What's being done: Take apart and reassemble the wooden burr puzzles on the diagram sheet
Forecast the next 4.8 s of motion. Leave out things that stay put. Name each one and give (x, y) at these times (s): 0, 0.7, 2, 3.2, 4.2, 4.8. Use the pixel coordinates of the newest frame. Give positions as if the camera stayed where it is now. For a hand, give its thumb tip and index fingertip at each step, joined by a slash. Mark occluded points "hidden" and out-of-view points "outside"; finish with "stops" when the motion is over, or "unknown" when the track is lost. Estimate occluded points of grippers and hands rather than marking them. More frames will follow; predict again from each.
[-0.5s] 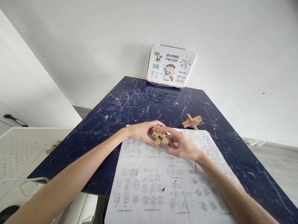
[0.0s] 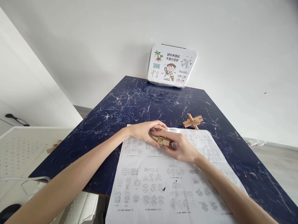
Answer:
chunky wooden burr puzzle: (161, 139) (159, 132) (153, 113) (155, 116) (156, 130) (160, 131)
notched wooden block: hidden hidden (161, 135) (167, 129) (170, 124) hidden
left hand: (159, 150)/(169, 130) (158, 142)/(166, 124) (153, 112)/(156, 109) (157, 111)/(157, 116) (161, 120)/(164, 123) (166, 125)/(166, 117)
right hand: (166, 147)/(153, 135) (167, 137)/(163, 135) (159, 141)/(160, 127) (162, 135)/(167, 121) (171, 127)/(169, 116) (167, 132)/(163, 123)

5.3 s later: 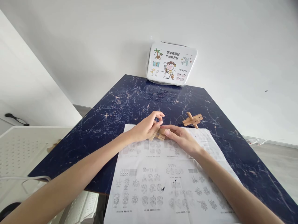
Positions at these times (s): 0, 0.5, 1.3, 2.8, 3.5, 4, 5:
chunky wooden burr puzzle: (158, 134) (159, 136) (160, 143) (165, 126) (165, 124) (166, 129) (179, 123)
left hand: (162, 123)/(164, 119) (164, 125)/(166, 120) (167, 132)/(171, 127) (170, 137)/(171, 121) (171, 137)/(172, 118) (171, 141)/(175, 122) (165, 149)/(169, 125)
right hand: (164, 132)/(158, 128) (161, 135)/(157, 133) (160, 148)/(159, 137) (171, 123)/(162, 124) (174, 121)/(165, 121) (172, 123)/(174, 135) (177, 119)/(182, 123)

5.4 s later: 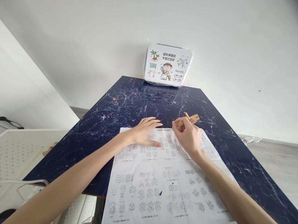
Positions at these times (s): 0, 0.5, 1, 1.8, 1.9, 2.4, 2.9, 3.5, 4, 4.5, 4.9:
left hand: (162, 149)/(165, 126) (162, 146)/(164, 126) (162, 143)/(163, 127) (160, 136)/(162, 127) stops
right hand: (175, 123)/(176, 126) (162, 133)/(161, 134) (163, 131)/(162, 132) (163, 131)/(162, 133) stops

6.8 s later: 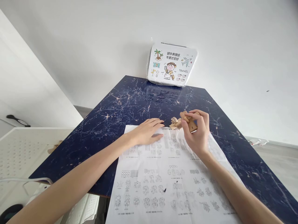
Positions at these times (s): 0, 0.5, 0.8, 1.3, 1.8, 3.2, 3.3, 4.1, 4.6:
wooden slat cross puzzle: (189, 122) (167, 134) (166, 135) (166, 135) (166, 135) (169, 132) (167, 132) (165, 127) (165, 129)
left hand: (164, 136)/(166, 127) (162, 137)/(167, 128) (161, 137)/(167, 127) (161, 138)/(167, 128) (161, 138)/(166, 130) (161, 129)/(167, 118) (165, 139)/(172, 119) (169, 144)/(171, 116) (168, 144)/(172, 120)
right hand: (183, 121)/(185, 116) (166, 133)/(165, 127) (164, 134)/(162, 127) (163, 134)/(162, 127) (163, 135)/(162, 127) (166, 132)/(167, 120) (166, 133)/(167, 121) (169, 131)/(169, 123) (170, 127)/(170, 136)

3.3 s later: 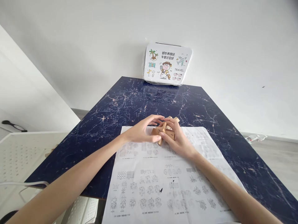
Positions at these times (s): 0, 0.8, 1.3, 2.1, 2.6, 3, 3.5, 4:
wooden slat cross puzzle: (162, 133) (159, 128) (159, 130) (158, 129) (158, 129) (157, 125) (149, 116) (151, 117)
notched wooden slat: hidden hidden hidden hidden hidden (166, 122) (155, 137) (149, 143)
left hand: (160, 139)/(167, 119) (165, 144)/(166, 116) (164, 144)/(167, 120) (162, 141)/(165, 118) (162, 141)/(165, 118) (161, 139)/(161, 114) (156, 123)/(149, 102) (159, 126)/(159, 115)
right hand: (161, 133)/(163, 121) (164, 131)/(164, 123) (165, 127)/(166, 136) (164, 128)/(167, 138) (164, 128)/(166, 138) (174, 122)/(174, 133) (160, 134)/(166, 142) (156, 142)/(160, 146)

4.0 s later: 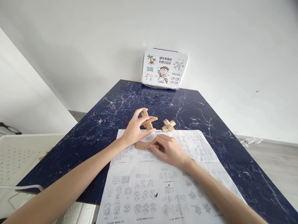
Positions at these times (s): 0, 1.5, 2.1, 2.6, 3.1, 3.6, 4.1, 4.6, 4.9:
wooden slat cross puzzle: (148, 120) (153, 127) (152, 129) (152, 131) (153, 131) (152, 131) (151, 132) hidden hidden
left hand: (155, 129)/(156, 118) (158, 138)/(163, 130) (157, 139)/(164, 131) (157, 139)/(163, 135) (157, 139)/(163, 134) (157, 139)/(163, 136) (157, 139)/(161, 134) (158, 138)/(160, 135) (151, 121)/(161, 130)
right hand: (152, 145)/(156, 150) (159, 133)/(160, 133) (159, 135)/(161, 135) (158, 136)/(160, 137) (159, 135)/(161, 137) (159, 136)/(161, 138) (158, 136)/(158, 138) (159, 134)/(160, 139) (165, 127)/(166, 135)

